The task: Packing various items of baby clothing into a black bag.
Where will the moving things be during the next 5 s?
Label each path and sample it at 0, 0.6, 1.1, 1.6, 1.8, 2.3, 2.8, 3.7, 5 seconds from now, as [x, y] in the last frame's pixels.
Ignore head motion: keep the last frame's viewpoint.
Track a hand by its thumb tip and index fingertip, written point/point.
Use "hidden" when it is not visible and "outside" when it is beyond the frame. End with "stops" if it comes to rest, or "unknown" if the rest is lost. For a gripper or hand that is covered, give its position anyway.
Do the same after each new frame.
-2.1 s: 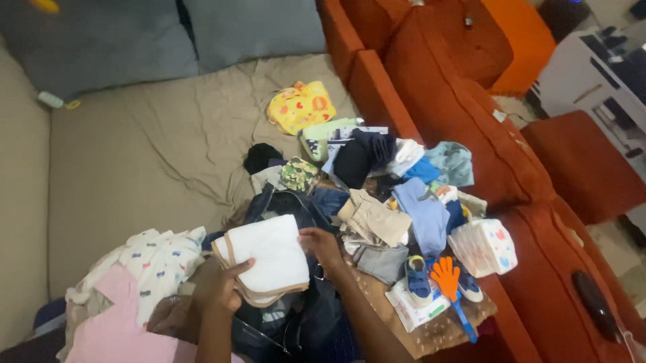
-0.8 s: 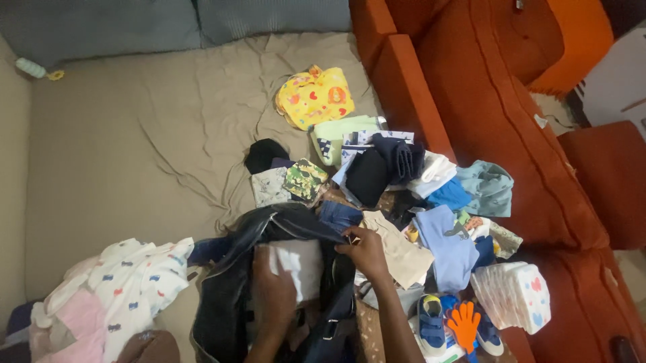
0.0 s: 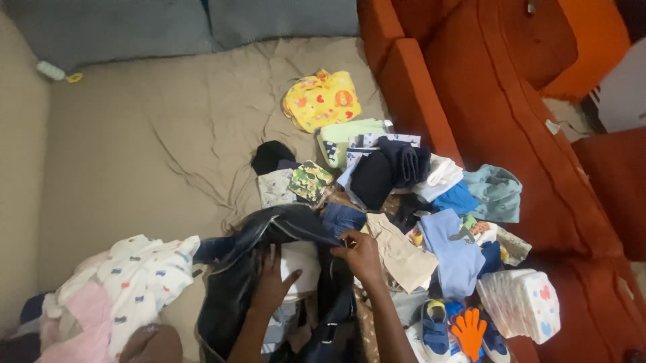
white folded cloth with tan trim: [299, 267] [291, 292] stops
pink baby onesie: [86, 321] [86, 321] [166, 344] outside outside [215, 234] [280, 282] [291, 229] [269, 260]
black zippered bag: [281, 290] [275, 325] outside stops
left hand: [300, 268]/[278, 242] [169, 322]/[146, 308] outside outside outside unknown
right hand: [334, 250]/[341, 238] [310, 265]/[325, 242] outside/[161, 361] outside outside outside outside outside outside

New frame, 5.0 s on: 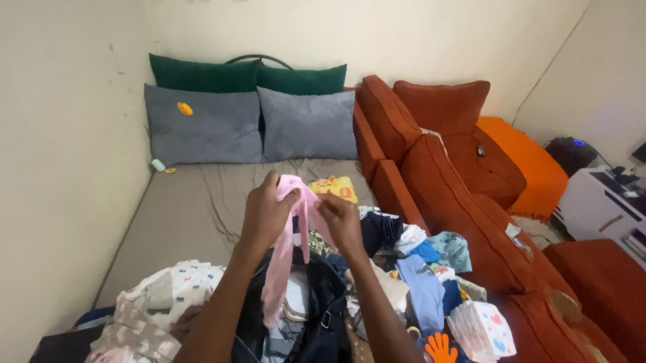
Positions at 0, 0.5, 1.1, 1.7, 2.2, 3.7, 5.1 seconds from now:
pink baby onesie: [287, 237] [297, 241] [270, 232] [275, 257] [278, 282] [291, 312] [296, 349]
beige patterned baby onesie: [133, 333] [133, 333] [133, 333] [133, 333] [133, 333] [133, 333] [151, 332]
black zippered bag: [301, 313] [301, 313] [301, 313] [301, 313] [301, 313] [281, 319] [295, 323]
left hand: [296, 190]/[283, 185] [300, 179]/[291, 180] [268, 160]/[254, 150] [240, 229]/[283, 232] [277, 293]/[281, 279] [293, 326]/[288, 317] [138, 328]/[130, 319]
right hand: [318, 205]/[313, 199] [305, 234]/[296, 226] [280, 277]/[276, 263] [289, 249]/[289, 239] [288, 270]/[288, 263] outside [218, 340]/[214, 336]

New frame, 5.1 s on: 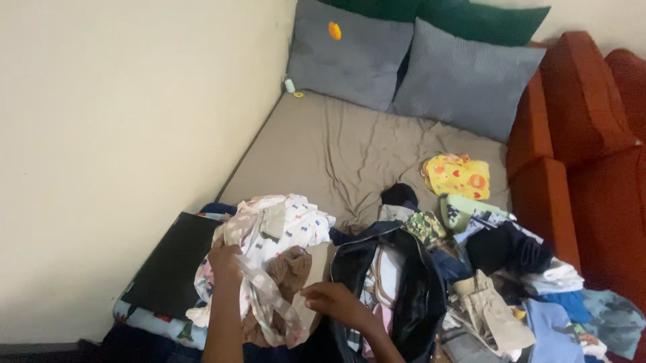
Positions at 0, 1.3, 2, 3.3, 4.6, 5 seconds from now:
beige patterned baby onesie: [264, 292] [444, 304] [427, 299] [427, 315] [427, 343] [442, 339]
left hand: [240, 245]/[235, 233] [421, 250]/[431, 236] [408, 203]/[405, 205] [478, 255]/[458, 238] [455, 261]/[465, 230] [429, 317]/[471, 297]
right hand: [309, 303]/[305, 294] [489, 250]/[460, 237] [506, 248]/[492, 248] [466, 262]/[469, 245] [438, 321]/[424, 271] [438, 317]/[413, 290]

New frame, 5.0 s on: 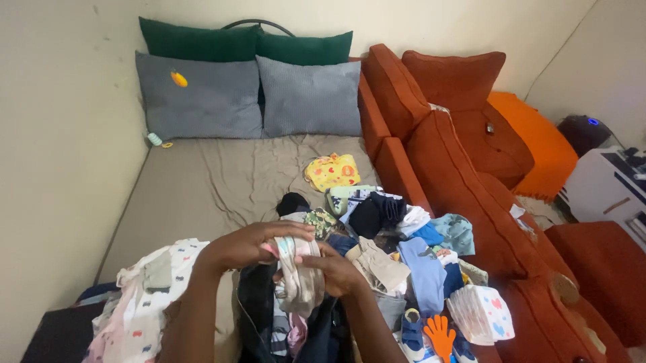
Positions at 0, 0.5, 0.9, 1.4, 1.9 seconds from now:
beige patterned baby onesie: [299, 270] [288, 252] [279, 250] [300, 292] [283, 287]
black zippered bag: [291, 318] [291, 318] [291, 318] [291, 318] [282, 281]
left hand: [286, 260]/[311, 235] [279, 224]/[288, 220] [272, 210]/[290, 214] [278, 241]/[283, 239] [254, 307]/[257, 296]
right hand: [298, 259]/[281, 251] [287, 289]/[275, 269] [298, 282]/[294, 276] [297, 279]/[291, 268] [283, 273]/[277, 271]

